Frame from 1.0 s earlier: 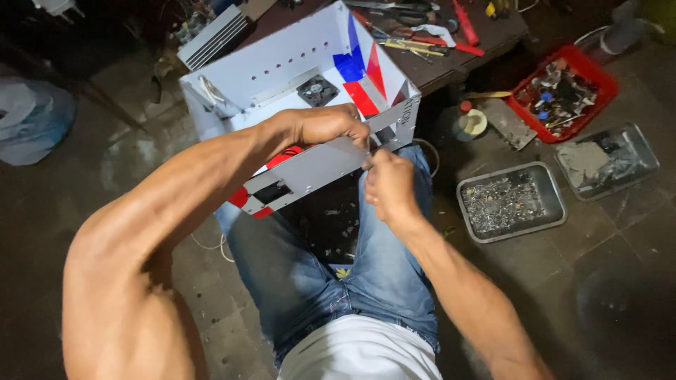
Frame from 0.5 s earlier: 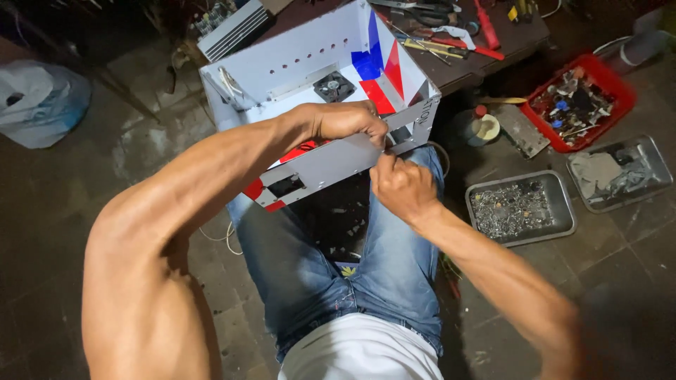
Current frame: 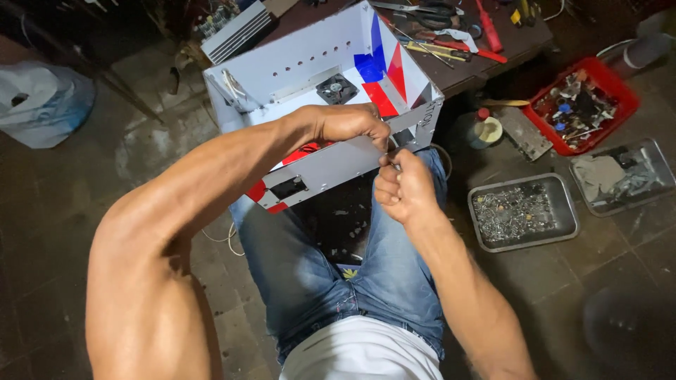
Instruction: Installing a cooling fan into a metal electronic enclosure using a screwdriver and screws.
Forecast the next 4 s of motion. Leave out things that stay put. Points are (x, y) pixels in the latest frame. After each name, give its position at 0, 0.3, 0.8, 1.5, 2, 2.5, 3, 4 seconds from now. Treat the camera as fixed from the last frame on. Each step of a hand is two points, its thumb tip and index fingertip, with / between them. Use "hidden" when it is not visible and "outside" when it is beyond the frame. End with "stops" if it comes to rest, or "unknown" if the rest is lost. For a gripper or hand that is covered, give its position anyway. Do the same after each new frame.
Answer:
small screwdriver: (390, 158) (388, 155) (390, 159) (394, 166) (392, 144) (393, 142) (392, 142) hidden
left hand: (387, 153)/(374, 155) (384, 148)/(373, 150) (381, 148)/(374, 152) (369, 154)/(379, 156) (368, 147)/(377, 152) (383, 147)/(384, 143) (377, 147)/(382, 138) (368, 151)/(379, 142)
right hand: (389, 159)/(382, 165) (385, 168)/(396, 164) (388, 169)/(393, 178) (399, 165)/(391, 170) (393, 149)/(385, 155) (395, 149)/(387, 154) (396, 148)/(388, 154) (389, 151)/(395, 157)

